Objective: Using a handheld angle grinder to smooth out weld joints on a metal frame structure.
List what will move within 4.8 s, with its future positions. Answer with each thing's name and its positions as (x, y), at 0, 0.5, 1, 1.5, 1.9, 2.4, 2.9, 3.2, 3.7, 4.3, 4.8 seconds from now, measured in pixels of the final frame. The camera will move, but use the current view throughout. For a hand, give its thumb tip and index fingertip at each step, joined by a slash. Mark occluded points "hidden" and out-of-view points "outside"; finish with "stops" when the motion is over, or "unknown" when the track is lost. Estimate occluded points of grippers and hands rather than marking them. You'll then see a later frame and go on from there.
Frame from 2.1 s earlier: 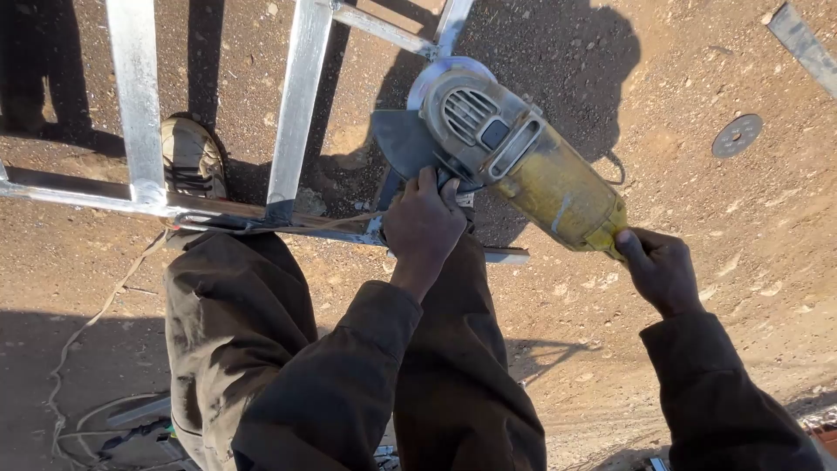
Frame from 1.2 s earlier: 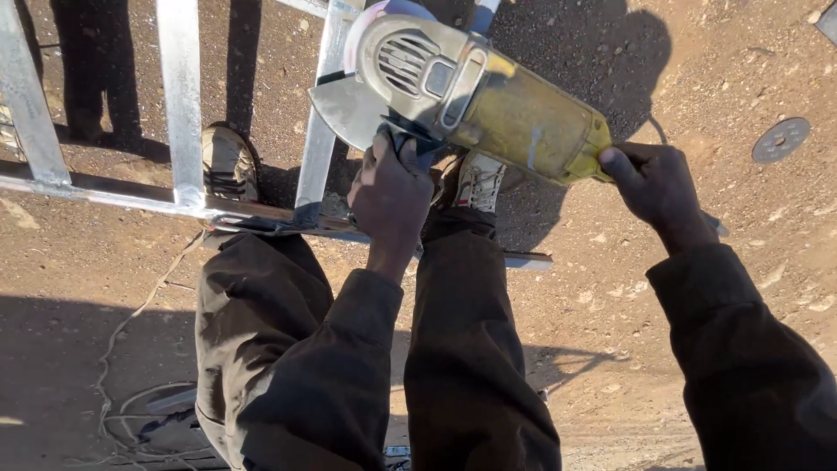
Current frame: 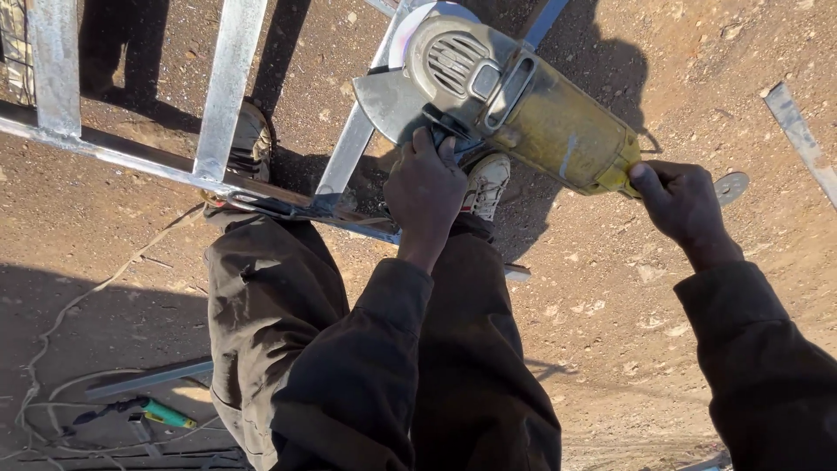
yellow angle grinder: (521, 103) (499, 119) (494, 115) (497, 123) (519, 119) (429, 23) outside (452, 5) (418, 5) outside (427, 8)
left hand: (448, 140)/(426, 135) (431, 148)/(400, 142) (426, 143)/(397, 134) (427, 143)/(397, 130) (449, 154)/(431, 152) (353, 99)/(321, 67) (397, 109)/(346, 71) (397, 108)/(338, 73) (335, 102)/(305, 66) (321, 73)/(295, 58) (339, 74)/(315, 62)
right hand: (632, 168)/(627, 169) (599, 181)/(596, 201) (587, 180)/(583, 200) (581, 192)/(573, 208) (616, 182)/(615, 210) (562, 88)/(576, 125) (599, 39)/(608, 73) (608, 44)/(625, 88) (562, 68)/(561, 99) (546, 62)/(557, 113) (568, 64)/(581, 110)

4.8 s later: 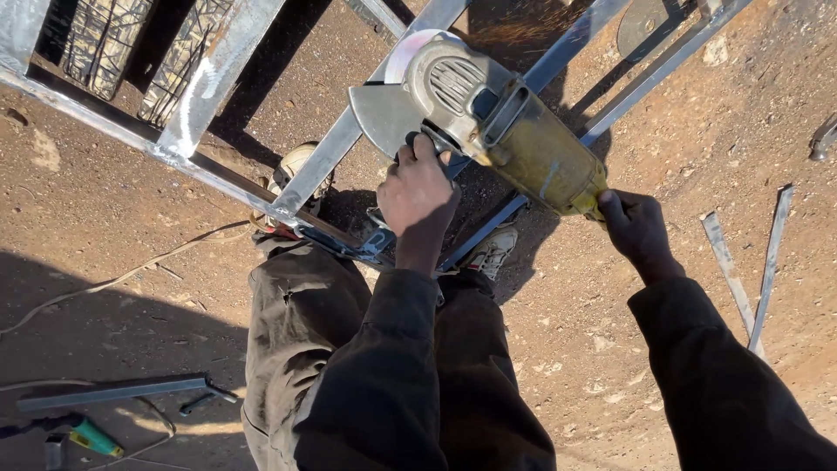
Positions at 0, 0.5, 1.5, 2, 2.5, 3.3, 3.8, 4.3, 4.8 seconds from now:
yellow angle grinder: (514, 130) (499, 137) outside outside outside outside (767, 107) (756, 118) (781, 101)
left hand: (442, 161)/(421, 147) (432, 161)/(413, 146) outside outside outside outside (747, 115)/(706, 111) (728, 125)/(696, 114) (738, 114)/(705, 104)
right hand: (602, 188)/(603, 220) (576, 212)/(574, 241) outside unknown

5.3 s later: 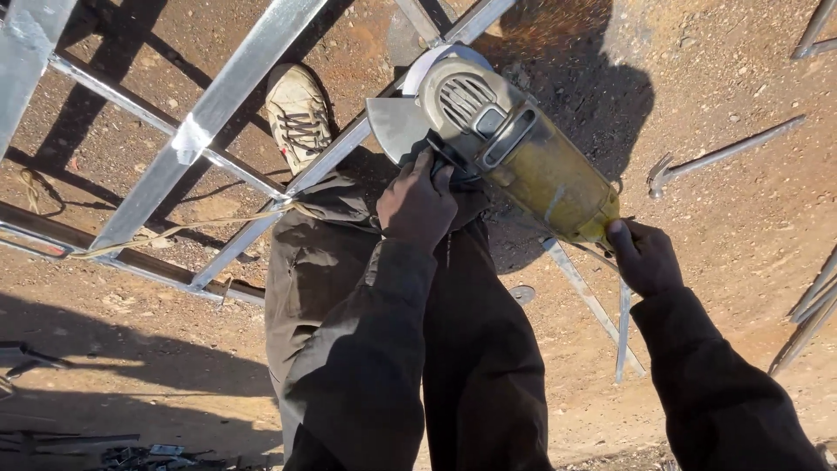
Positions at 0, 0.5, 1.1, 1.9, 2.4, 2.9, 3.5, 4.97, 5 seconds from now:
yellow angle grinder: (518, 150) (507, 154) (493, 152) (520, 159) (534, 151) (528, 122) (496, 170) (485, 61) (493, 62)
left hand: (444, 168)/(425, 151) (443, 167)/(425, 149) (427, 175)/(408, 160) (450, 171)/(431, 154) (459, 166)/(442, 150) (448, 146)/(428, 134) (432, 194)/(412, 179) (407, 138)/(377, 98) (407, 137)/(380, 99)
right hand: (611, 223)/(605, 239) (608, 222)/(602, 236) (589, 219)/(580, 235) (611, 231)/(605, 249) (633, 229)/(626, 248) (618, 196)/(611, 214) (594, 217)/(590, 224) (609, 118)/(615, 152) (607, 124)/(619, 158)

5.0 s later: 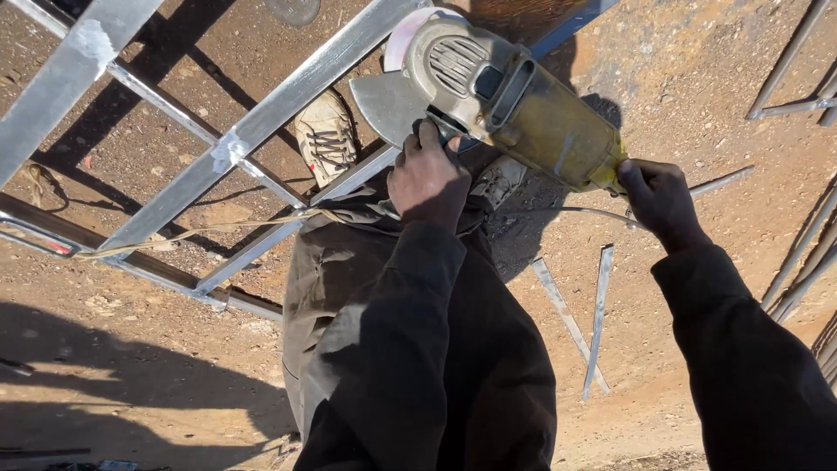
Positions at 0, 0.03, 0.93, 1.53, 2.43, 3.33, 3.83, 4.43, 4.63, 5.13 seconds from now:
yellow angle grinder: (523, 105) (530, 106) (529, 97) (507, 93) outside outside outside outside outside outside
left hand: (447, 163)/(425, 125) (447, 162)/(427, 126) (450, 130)/(423, 117) (430, 125)/(408, 112) (387, 21)/outside (402, 16)/(377, 7) (360, 24)/outside outside outside outside
right hand: (622, 163)/(623, 192) (620, 168)/(626, 197) (608, 168)/(605, 207) (593, 173)/(589, 204) (593, 74)/(593, 114) (617, 28)/(624, 81) (571, 40)/(578, 85) (533, 61)/(546, 81) (531, 48)/(546, 97) (550, 67)/(538, 86)

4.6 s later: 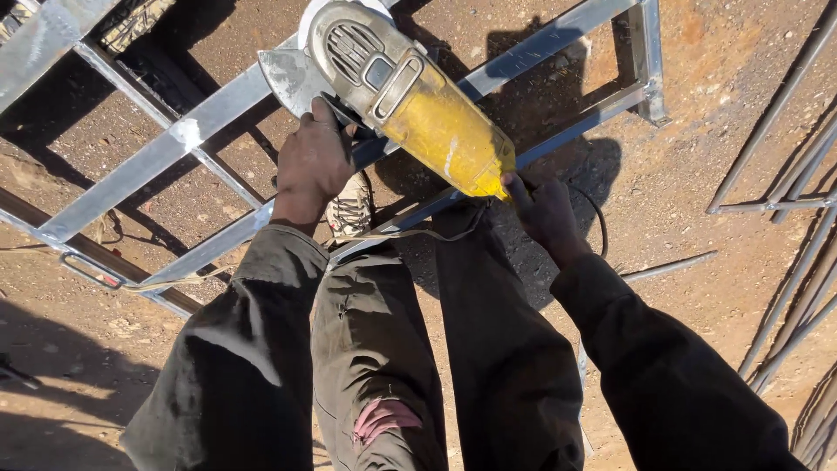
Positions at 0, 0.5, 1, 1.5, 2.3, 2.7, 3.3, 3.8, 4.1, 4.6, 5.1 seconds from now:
yellow angle grinder: (409, 99) (437, 108) (444, 94) (443, 94) outside outside outside outside outside outside outside
left hand: (353, 129)/(319, 107) (369, 132)/(338, 102) (372, 123)/(352, 90) (378, 120)/(351, 108) (324, 51)/(297, 0) (317, 31)/outside outside (254, 7)/outside outside outside outside
right hand: (500, 178)/(513, 207) (516, 186)/(510, 194) (524, 174)/(524, 209) (536, 150)/(536, 180) (524, 60)/(552, 100) (512, 59)/(524, 108) (460, 73)/(459, 109) (437, 73)/(440, 111) (471, 65)/(468, 111) (503, 52)/(487, 104) (472, 46)/(461, 102)

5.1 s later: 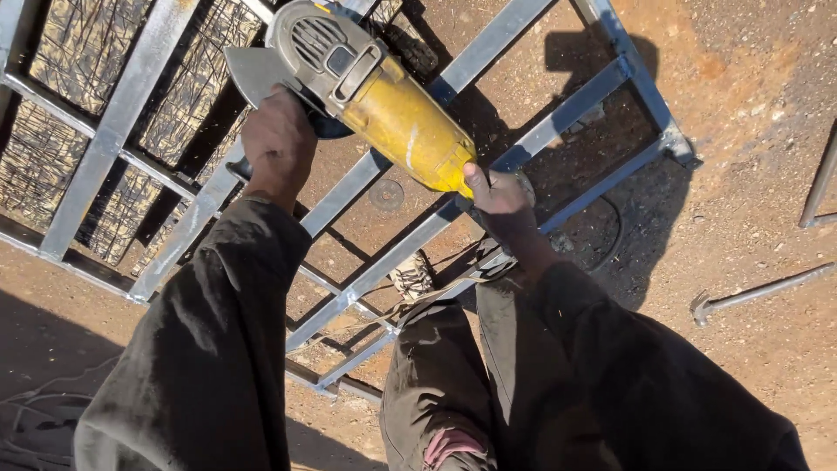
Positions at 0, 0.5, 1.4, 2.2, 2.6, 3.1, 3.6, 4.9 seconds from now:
yellow angle grinder: (366, 89) (350, 95) (424, 72) (360, 152) (390, 139) (430, 210) (579, 291) (620, 237)
left hand: (296, 119)/(280, 113) (296, 136)/(273, 123) (346, 110)/(345, 97) (313, 195)/(310, 183) (328, 185)/(325, 177) (370, 220)/(369, 223) (525, 268)/(517, 267) (579, 207)/(572, 213)
right hand: (469, 169)/(474, 202) (455, 170)/(472, 201) (510, 170)/(516, 158) (466, 209)/(481, 216) (488, 202)/(503, 223) (519, 272)/(518, 291) (605, 368)/(580, 393) (640, 315)/(613, 328)

